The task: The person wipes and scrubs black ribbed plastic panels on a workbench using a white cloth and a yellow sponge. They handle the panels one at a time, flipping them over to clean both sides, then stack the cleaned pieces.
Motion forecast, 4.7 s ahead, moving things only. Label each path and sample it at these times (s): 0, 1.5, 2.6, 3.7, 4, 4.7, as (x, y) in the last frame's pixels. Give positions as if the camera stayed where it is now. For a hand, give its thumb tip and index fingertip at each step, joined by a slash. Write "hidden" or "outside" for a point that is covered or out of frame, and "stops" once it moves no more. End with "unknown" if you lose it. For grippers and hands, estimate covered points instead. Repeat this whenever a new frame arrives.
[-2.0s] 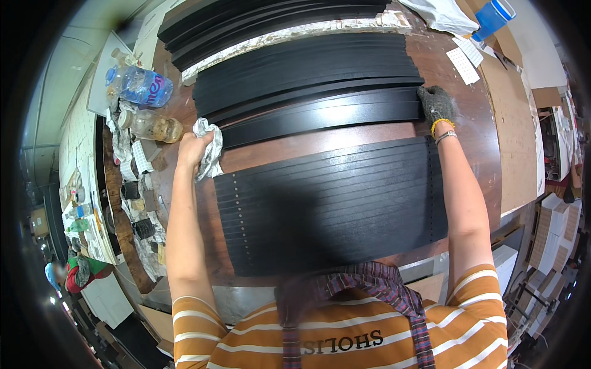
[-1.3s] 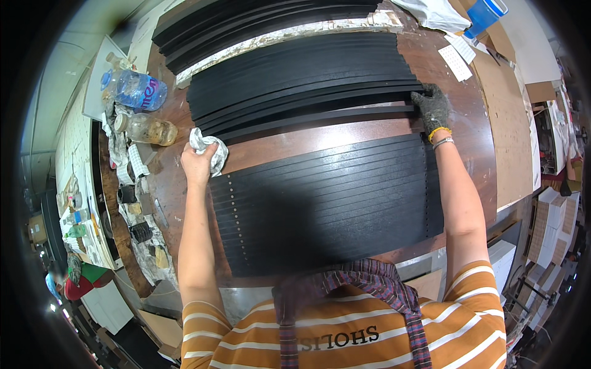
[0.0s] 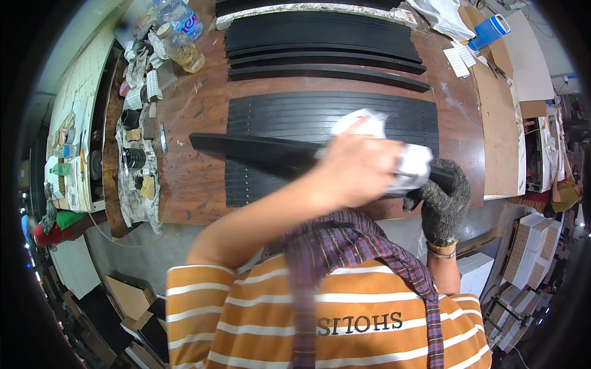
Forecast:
white cloth: (388, 152) (336, 149) (287, 72) (192, 145) (205, 155) (205, 160)
black plastic slat: (314, 155) (395, 141) (324, 142) (336, 83) (333, 78) (323, 81)
left hand: (391, 177)/(398, 155) (345, 135)/(335, 138) (271, 66)/(272, 60) (196, 145)/(198, 151) (212, 155)/(209, 163) (210, 161)/(205, 160)
right hand: (424, 178)/(426, 165) (410, 175)/(409, 156) (351, 220)/(354, 206) (365, 123)/(371, 101) (357, 94)/(353, 71) (345, 86)/(343, 75)

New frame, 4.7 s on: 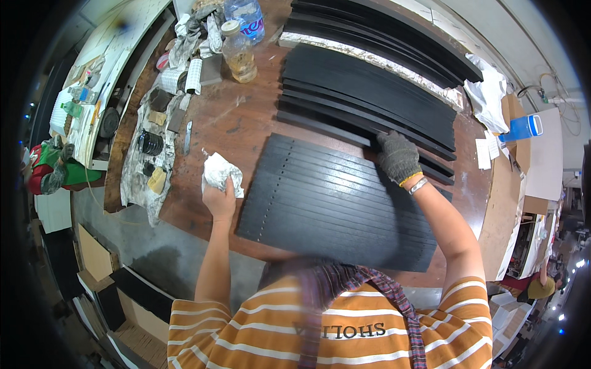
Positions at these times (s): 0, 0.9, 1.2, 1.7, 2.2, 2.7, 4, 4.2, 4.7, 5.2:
white cloth: (223, 173) (219, 161) (373, 175) (395, 211) (446, 209) (302, 142) (346, 201) (352, 196) (336, 173) (302, 153)
black plastic slat: (362, 140) (374, 126) (374, 126) (374, 126) hidden hidden hidden hidden hidden hidden
black plastic slat: (356, 159) (369, 152) (361, 170) (369, 188) (434, 190) (460, 260) (372, 245) (344, 227) (345, 213) (333, 213)
left hand: (228, 178)/(222, 173) (229, 160)/(216, 147) (368, 198)/(375, 183) (364, 211)/(386, 204) (437, 221)/(445, 200) (297, 158)/(308, 141) (331, 210)/(372, 213) (332, 227)/(365, 206) (331, 196)/(333, 192) (320, 180)/(314, 178)
right hand: (380, 154)/(382, 141) (391, 152)/(399, 155) (383, 207)/(394, 180) (385, 253)/(406, 232) (402, 238)/(423, 217) (526, 296)/(521, 282) (384, 281)/(407, 252) (359, 278)/(379, 259) (336, 274)/(363, 259) unknown

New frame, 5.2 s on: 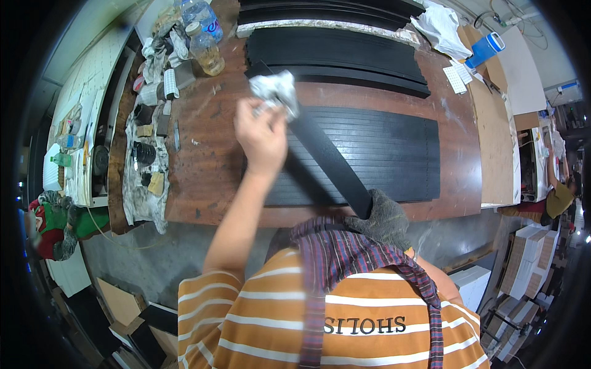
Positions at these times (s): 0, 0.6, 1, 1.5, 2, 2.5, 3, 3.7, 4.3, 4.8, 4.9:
white cloth: (275, 93) (208, 89) (223, 76) (224, 150) (224, 152) (252, 101) (206, 126) (240, 78) (214, 69) (393, 45) (383, 54)
black plastic slat: (323, 149) (307, 151) (296, 153) (351, 97) (333, 81) (336, 77) (336, 77) (336, 77) (336, 77) hidden hidden
black plastic slat: (344, 111) (344, 111) (344, 111) (344, 111) (344, 111) (344, 111) (335, 111) (326, 118) (327, 104) (371, 8) (353, 56)
left hand: (298, 112)/(293, 112) (207, 95)/(200, 90) (235, 87)/(239, 78) (215, 160)/(212, 153) (220, 164)/(217, 155) (244, 104)/(248, 94) (194, 138)/(200, 131) (266, 94)/(272, 80) (215, 69)/(211, 53) (357, 54)/(368, 23) (358, 73)/(379, 41)

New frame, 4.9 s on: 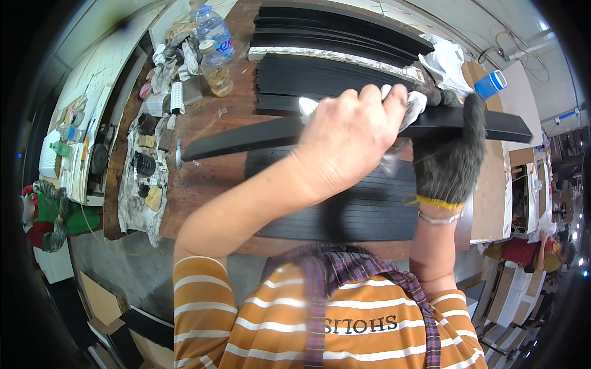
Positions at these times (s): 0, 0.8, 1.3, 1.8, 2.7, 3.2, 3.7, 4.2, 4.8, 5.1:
white cloth: (392, 106) (399, 136) (306, 168) (271, 133) (313, 156) (304, 152) (322, 174) (206, 70) (301, 166) (303, 199)
black plastic slat: (369, 125) (391, 158) (384, 134) (284, 135) (299, 127) (290, 123) (282, 118) (278, 143) (342, 110) (376, 152)
left hand: (366, 123)/(391, 92) (399, 184)/(426, 144) (280, 152)/(291, 148) (252, 120)/(258, 112) (323, 171)/(320, 159) (308, 168)/(302, 160) (325, 162)/(325, 152) (191, 53)/(201, 48) (310, 168)/(312, 157) (309, 206)/(315, 195)
right hand: (452, 109)/(453, 90) (490, 147)/(471, 132) (479, 155)/(464, 145) (362, 186)/(371, 172) (345, 192)/(353, 182) (344, 203)/(351, 189) (342, 195)/(346, 186) (342, 223)/(350, 211) (364, 176)/(370, 151) (348, 174)/(337, 157)

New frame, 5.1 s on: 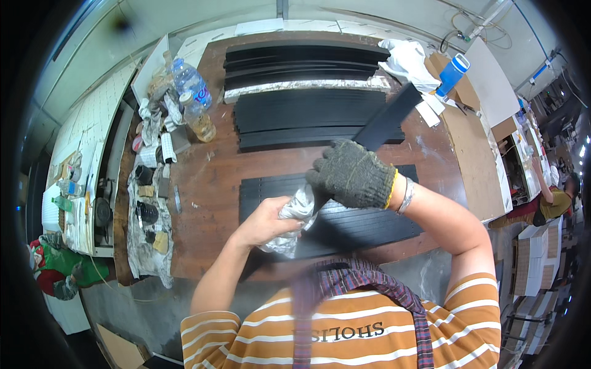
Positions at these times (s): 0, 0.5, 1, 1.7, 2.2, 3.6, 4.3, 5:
white cloth: (294, 220) (188, 229) (211, 226) (229, 200) (323, 174) (189, 117) (341, 140) (316, 208)
black plastic slat: (346, 164) (334, 151) (322, 148) (318, 141) (318, 141) (318, 141) hidden hidden
black plastic slat: (327, 173) (327, 173) (327, 173) (324, 171) (294, 174) (291, 191) (337, 149) (386, 140)
left hand: (300, 225)/(304, 215) (190, 228)/(191, 223) (215, 222)/(214, 219) (232, 196)/(231, 194) (323, 185)/(318, 168) (185, 113)/(181, 103) (334, 171)/(338, 155) (304, 229)/(309, 217)
right hand: (328, 190)/(314, 177) (371, 164)/(371, 143) (349, 154)/(349, 141) (351, 169)/(353, 165) (341, 196)/(338, 174) (339, 230)/(331, 243) (357, 110)/(332, 115) (418, 113)/(385, 113)

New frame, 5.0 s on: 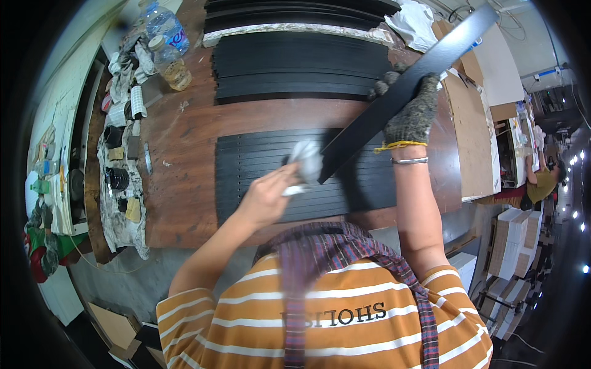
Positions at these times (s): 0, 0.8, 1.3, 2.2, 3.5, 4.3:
white cloth: (304, 166) (189, 175) (213, 170) (320, 115) (235, 147) (248, 100)
black plastic slat: (397, 97) (329, 102) (317, 103) (368, 98) (313, 100) (313, 100)
left hand: (289, 189)/(296, 176) (181, 170)/(178, 159) (209, 160)/(205, 152) (300, 120)/(301, 116) (229, 142)/(221, 121) (257, 125)/(250, 102)
right hand: (434, 74)/(397, 66) (356, 117)/(361, 105) (338, 107)/(340, 96) (402, 119)/(405, 107) (348, 116)/(356, 119) (363, 191)/(381, 178)

